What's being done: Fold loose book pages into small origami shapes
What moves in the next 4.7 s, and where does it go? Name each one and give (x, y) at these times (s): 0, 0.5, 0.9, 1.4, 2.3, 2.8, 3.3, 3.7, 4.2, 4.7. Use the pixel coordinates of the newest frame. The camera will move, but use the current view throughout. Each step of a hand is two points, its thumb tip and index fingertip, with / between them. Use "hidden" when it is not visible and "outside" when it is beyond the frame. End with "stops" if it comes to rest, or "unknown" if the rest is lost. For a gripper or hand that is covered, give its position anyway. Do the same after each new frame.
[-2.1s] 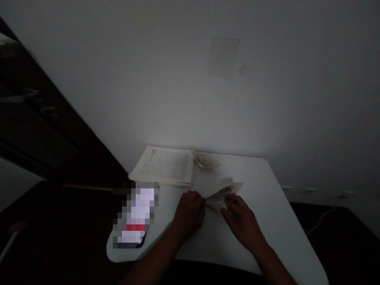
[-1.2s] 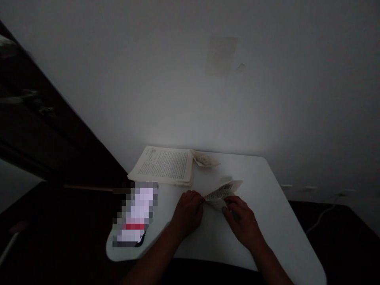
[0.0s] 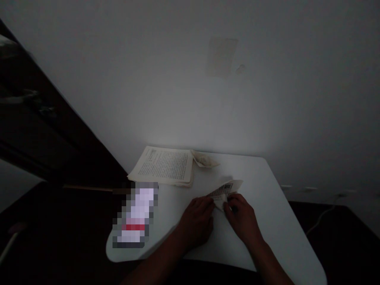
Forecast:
left hand: (210, 219)/(218, 208) (210, 219)/(216, 204) (210, 217)/(213, 202) (211, 217)/(214, 203) (211, 216)/(211, 203) (210, 214)/(213, 205) (211, 214)/(214, 206) (211, 216)/(214, 205) stops
right hand: (226, 203)/(226, 209) (226, 203)/(228, 211) (226, 203)/(229, 211) (226, 203)/(228, 211) (227, 203)/(229, 211) (226, 203)/(229, 211) (224, 203)/(228, 210) (217, 203)/(223, 202) (219, 204)/(223, 200) (221, 206)/(225, 203)

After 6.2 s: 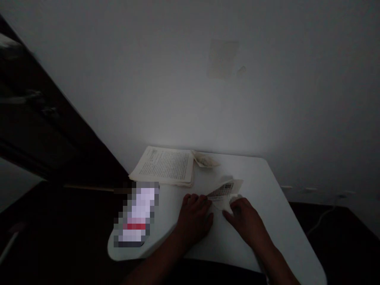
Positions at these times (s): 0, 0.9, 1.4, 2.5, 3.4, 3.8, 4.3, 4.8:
partly folded printed book page: (223, 196) (224, 197) (220, 192) (219, 205) (219, 198) (215, 196) stops
left hand: (212, 215)/(213, 203) (212, 215)/(213, 204) (210, 212)/(211, 197) (212, 215)/(211, 201) (216, 217)/(215, 193) (212, 215)/(213, 196) (212, 212)/(212, 204) (209, 209)/(213, 203)
right hand: (227, 211)/(232, 210) (236, 219)/(239, 219) (230, 211)/(231, 208) (227, 188)/(225, 187) (229, 189)/(230, 194) (224, 208)/(220, 199) (220, 213)/(217, 202) (225, 207)/(222, 208)

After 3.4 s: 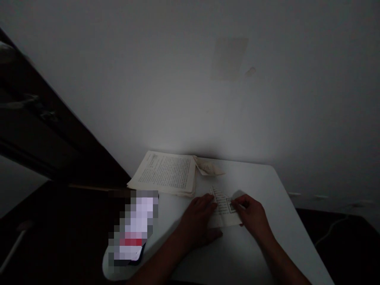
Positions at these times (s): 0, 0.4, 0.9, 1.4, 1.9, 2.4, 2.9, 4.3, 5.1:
partly folded printed book page: (223, 211) (218, 208) (217, 208) (218, 207) (218, 205) (217, 205) (216, 207) (216, 210) (220, 209)
left hand: (219, 233)/(218, 206) (215, 230)/(216, 208) (214, 227)/(215, 218) (211, 223)/(215, 216) (212, 217)/(214, 215) (208, 213)/(206, 215) (202, 209)/(197, 210) (196, 207)/(193, 208) (218, 228)/(219, 212)
right hand: (234, 200)/(235, 206) (227, 222)/(223, 211) (223, 228)/(220, 216) (229, 221)/(226, 222) (226, 219)/(221, 216) (227, 214)/(227, 214) (228, 209)/(236, 215) (229, 209)/(238, 216) (229, 207)/(237, 212)

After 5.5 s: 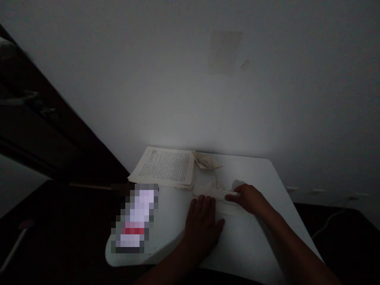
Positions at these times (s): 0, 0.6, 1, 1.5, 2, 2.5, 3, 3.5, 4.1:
partly folded printed book page: (217, 199) (217, 198) (218, 198) (218, 198) (219, 199) (222, 199) (224, 193) (221, 195) (221, 199)
left hand: (222, 220)/(215, 200) (221, 222)/(214, 200) (221, 223)/(213, 200) (221, 223)/(213, 200) (220, 223)/(212, 200) (215, 210)/(217, 197) (216, 200)/(220, 196) (209, 201)/(191, 181) (212, 215)/(219, 206)
right hand: (227, 196)/(235, 202) (216, 196)/(224, 191) (227, 201)/(234, 194) (241, 203)/(248, 200) (239, 201)/(234, 191) (230, 205)/(231, 197) (234, 196)/(234, 183) (236, 193)/(233, 187) (228, 206)/(226, 192)

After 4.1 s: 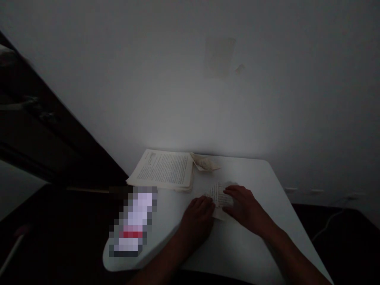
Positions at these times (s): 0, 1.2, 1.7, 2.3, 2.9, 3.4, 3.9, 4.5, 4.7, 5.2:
left hand: (210, 217)/(217, 208) (207, 218)/(206, 212) (208, 214)/(209, 206) (201, 203)/(201, 197) (201, 200)/(202, 201) (202, 203)/(205, 202) (204, 205)/(205, 205) (204, 207)/(206, 205) (202, 201)/(203, 203) (204, 196)/(203, 197)
right hand: (226, 208)/(223, 193) (228, 219)/(228, 210) (221, 208)/(220, 201) (222, 207)/(220, 202) (213, 210)/(208, 206) stops

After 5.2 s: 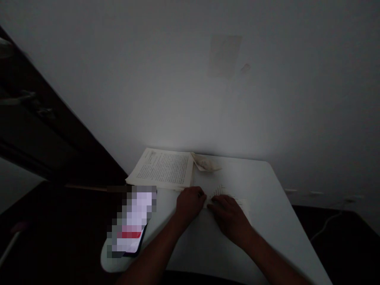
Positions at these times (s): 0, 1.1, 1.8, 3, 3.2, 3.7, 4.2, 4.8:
partly folded printed book page: (217, 199) (217, 199) (216, 198) (217, 198) (218, 199) (217, 199) (217, 200) (221, 206)
left hand: (205, 197)/(204, 198) (203, 201)/(202, 201) (205, 198)/(204, 199) (205, 198)/(204, 198) (208, 195)/(207, 195) (199, 204)/(198, 204) (197, 203)/(195, 205) (199, 209)/(204, 209)
right hand: (216, 212)/(208, 207) (217, 213)/(209, 207) (216, 213)/(209, 207) (216, 213)/(208, 207) (216, 213)/(208, 206) (216, 213)/(208, 207) (216, 213)/(208, 207) (236, 198)/(233, 189)

